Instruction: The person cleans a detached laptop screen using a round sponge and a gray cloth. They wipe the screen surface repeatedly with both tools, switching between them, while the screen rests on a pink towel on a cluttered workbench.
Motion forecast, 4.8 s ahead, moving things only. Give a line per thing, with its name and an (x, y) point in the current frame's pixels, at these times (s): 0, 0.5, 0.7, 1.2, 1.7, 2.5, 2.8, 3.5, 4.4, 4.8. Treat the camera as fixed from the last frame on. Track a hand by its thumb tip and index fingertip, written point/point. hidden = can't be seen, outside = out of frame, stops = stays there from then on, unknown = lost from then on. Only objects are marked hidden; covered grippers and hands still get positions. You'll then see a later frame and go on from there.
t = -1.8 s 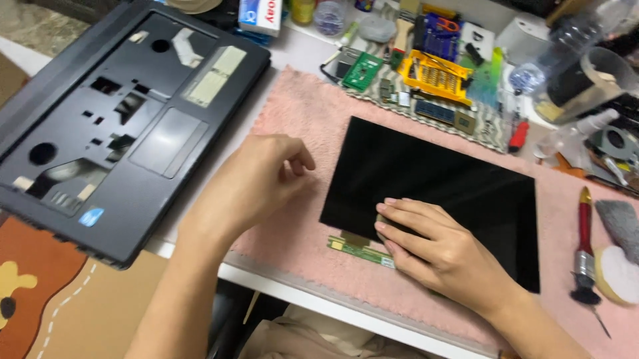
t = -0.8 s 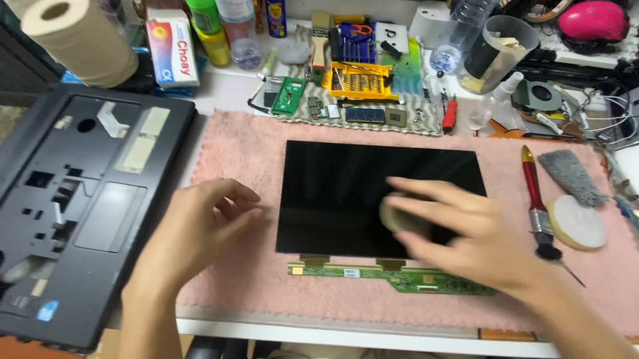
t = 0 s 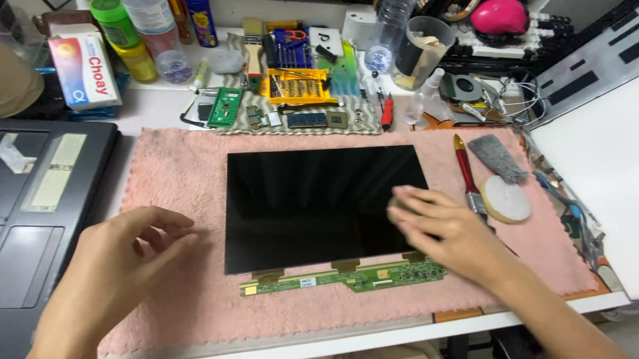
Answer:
brown round sponge: (403, 211) (323, 194) (245, 205) (412, 195) (356, 194) (254, 192) (253, 190) (410, 178) (322, 166) (413, 153)
left hand: (198, 241)/(193, 238) (216, 240)/(212, 233) (224, 243)/(215, 228) (210, 243)/(193, 222) (215, 240)/(201, 222) (225, 226)/(219, 225) (231, 232)/(221, 227) (223, 222)/(216, 222) (235, 226)/(220, 222) (220, 216)/(216, 218)
right hand: (399, 230)/(383, 212) (319, 216)/(301, 186) (238, 228)/(220, 211) (406, 212)/(392, 190) (337, 194)/(336, 159) (240, 217)/(221, 184) (249, 211)/(231, 192) (391, 191)/(387, 162) (318, 180)/(304, 164) (411, 155)/(409, 131)

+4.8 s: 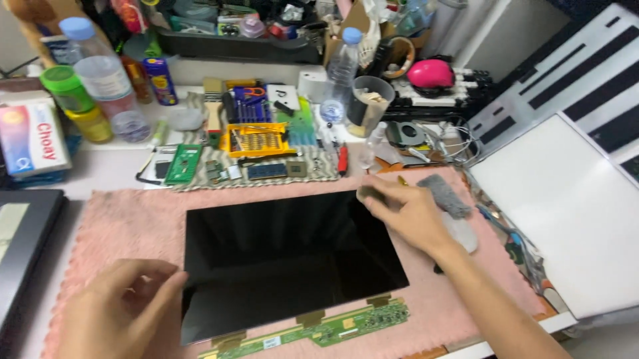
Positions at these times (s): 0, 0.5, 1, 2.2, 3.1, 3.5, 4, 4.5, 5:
brown round sponge: (372, 196) (392, 185) stops
gray cloth: (445, 195) (445, 195) (449, 175) (197, 329) (185, 348) (216, 211) (217, 342) (237, 219) (252, 281)
right hand: (368, 201)/(366, 179) (451, 180)/(453, 177) (431, 170)/(442, 168) (222, 323)/(196, 316) (201, 345)/(180, 337) (232, 214)/(217, 206) (232, 331)/(213, 335) (253, 227)/(234, 217) (272, 265)/(249, 267)

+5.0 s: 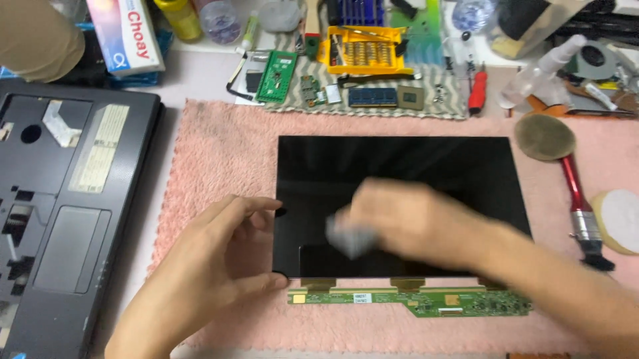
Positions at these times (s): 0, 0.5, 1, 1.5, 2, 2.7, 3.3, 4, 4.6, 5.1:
gray cloth: (350, 235) (378, 216) (418, 128) (416, 132) (418, 179) (451, 148) (492, 294) (517, 257) (335, 245) (486, 253)
left hand: (283, 287)/(283, 214) (276, 284)/(275, 207) (277, 262)/(270, 203) (292, 280)/(289, 214) (272, 278)/(276, 215) (240, 208)/(251, 195) (223, 237)/(240, 175) (204, 225)/(236, 185) (240, 218)/(254, 202) (241, 221)/(255, 205)
right hand: (371, 217)/(344, 216) (388, 212)/(367, 206) (436, 126)/(412, 117) (429, 120)/(410, 115) (418, 199)/(383, 176) (480, 163)/(435, 141) (506, 306)/(459, 271) (542, 286)/(495, 237) (331, 267)/(292, 257) (531, 301)/(449, 255)

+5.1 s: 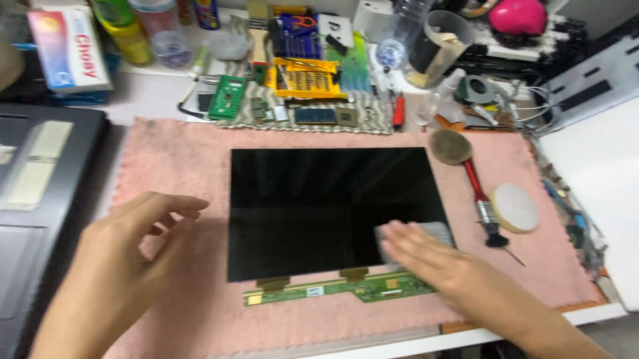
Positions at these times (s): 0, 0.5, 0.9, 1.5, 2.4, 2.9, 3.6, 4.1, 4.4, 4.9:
gray cloth: (411, 242) (372, 214) (318, 217) (348, 190) (374, 169) (355, 171) (257, 165) (403, 158) (502, 141) (516, 146)
left hand: (191, 229)/(205, 213) (200, 225)/(215, 205) (185, 232)/(212, 205) (177, 226)/(204, 203) (209, 208)/(216, 175) (214, 211)/(208, 175) (211, 209)/(209, 177) (212, 209)/(213, 180) (218, 203)/(213, 182) (224, 204)/(227, 189)
right hand: (449, 279)/(382, 247) (394, 246)/(340, 216) (331, 244)/(288, 221) (394, 226)/(324, 185) (416, 207)/(364, 166) (381, 209)/(330, 172) (269, 189)/(219, 161) (436, 184)/(396, 148) (515, 137)/(510, 119) (511, 215)/(502, 179)

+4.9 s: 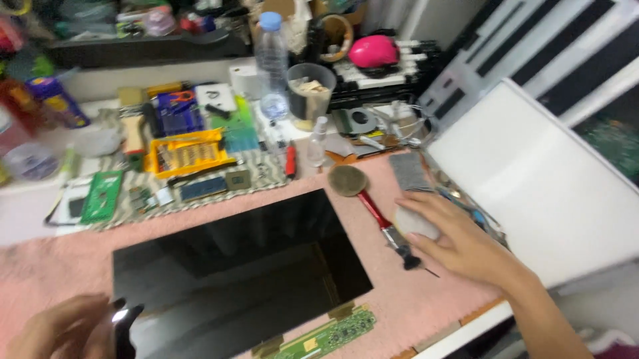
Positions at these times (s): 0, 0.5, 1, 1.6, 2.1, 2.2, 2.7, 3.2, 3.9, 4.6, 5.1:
white and yellow round sponge: (417, 222) (378, 210) (120, 267) (123, 284) (125, 298) (125, 295) outside outside (149, 335) (142, 251) (167, 281)
left hand: (108, 319)/(109, 301) outside outside outside outside outside outside/(74, 355) outside/(77, 349) outside outside (89, 276)/(94, 275)
right hand: (412, 235)/(398, 202) (361, 239)/(342, 195) (134, 286)/(103, 270) (142, 297)/(102, 287) (141, 316)/(100, 301) (142, 312)/(103, 294) outside outside (167, 342)/(129, 332) (158, 278)/(134, 268) (186, 292)/(159, 284)

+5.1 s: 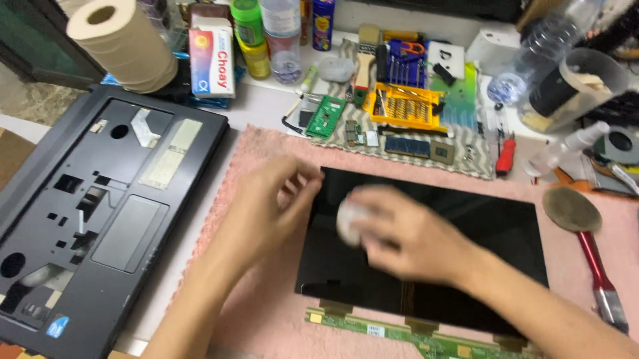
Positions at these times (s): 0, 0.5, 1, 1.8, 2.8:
white and yellow round sponge: (357, 220) (356, 256) (376, 239) (399, 258) (432, 291)
left hand: (317, 187)/(320, 188) (328, 166)/(332, 161) (325, 170)/(332, 161) stops
right hand: (367, 238)/(352, 220) (364, 279)/(356, 265) (384, 260)/(378, 243) (408, 281)/(402, 266) (435, 309)/(430, 274)

